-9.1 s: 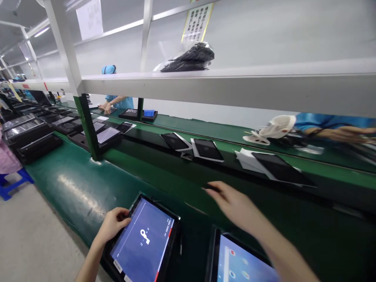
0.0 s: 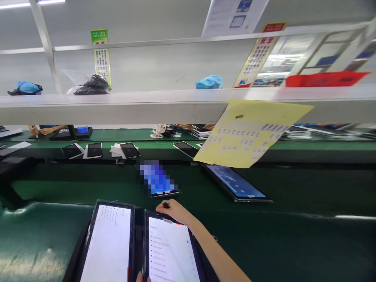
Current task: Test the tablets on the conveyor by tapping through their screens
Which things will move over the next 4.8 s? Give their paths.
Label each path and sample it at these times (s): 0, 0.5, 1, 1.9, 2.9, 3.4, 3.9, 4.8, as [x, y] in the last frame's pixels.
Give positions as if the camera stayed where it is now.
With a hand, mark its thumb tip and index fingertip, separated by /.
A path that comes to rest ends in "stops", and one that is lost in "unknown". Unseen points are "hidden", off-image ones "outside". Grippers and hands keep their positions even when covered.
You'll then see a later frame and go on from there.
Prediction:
black tablet with lit screen: [109, 247] [109, 247] [110, 249] [102, 281] [102, 268] [110, 259] [118, 260] [118, 260]
black tablet with lit screen: [172, 252] [177, 266] stops
small black plug-in dongle: [166, 205] [191, 205] [198, 204] hidden hidden hidden hidden hidden
right hand: [156, 209]/[159, 212] [186, 207]/[184, 206] [200, 205]/[195, 202] [86, 229]/[87, 242] [97, 209]/[103, 219] [126, 208]/[127, 207] outside/[162, 259] unknown

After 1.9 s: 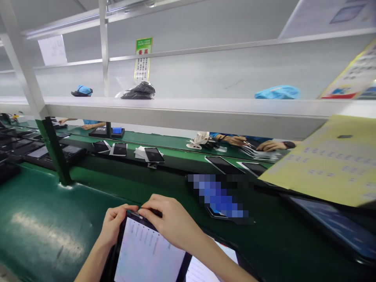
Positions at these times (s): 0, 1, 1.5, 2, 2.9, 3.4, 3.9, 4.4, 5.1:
black tablet with lit screen: [150, 257] [148, 247] [148, 245] [158, 247] stops
left hand: [124, 208]/[134, 214] [127, 194]/[132, 197] [133, 196]/[131, 192] [128, 221]/[126, 209] [133, 231]/[131, 212] [132, 227]/[130, 210] [136, 232]/[131, 211] [141, 224]/[134, 206] [139, 222]/[134, 206]
right hand: [141, 208]/[141, 220] [142, 196]/[148, 207] [164, 205]/[164, 205] outside/[206, 265] unknown

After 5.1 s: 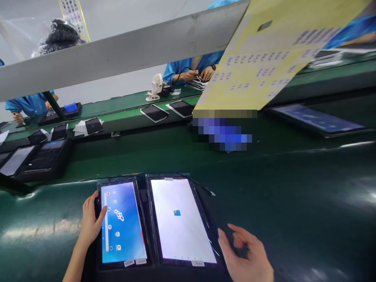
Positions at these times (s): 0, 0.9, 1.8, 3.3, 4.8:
right hand: [223, 232]/[229, 229] [226, 239]/[223, 264] [232, 241]/[228, 245] [220, 225]/[213, 215] [190, 201]/[183, 199]

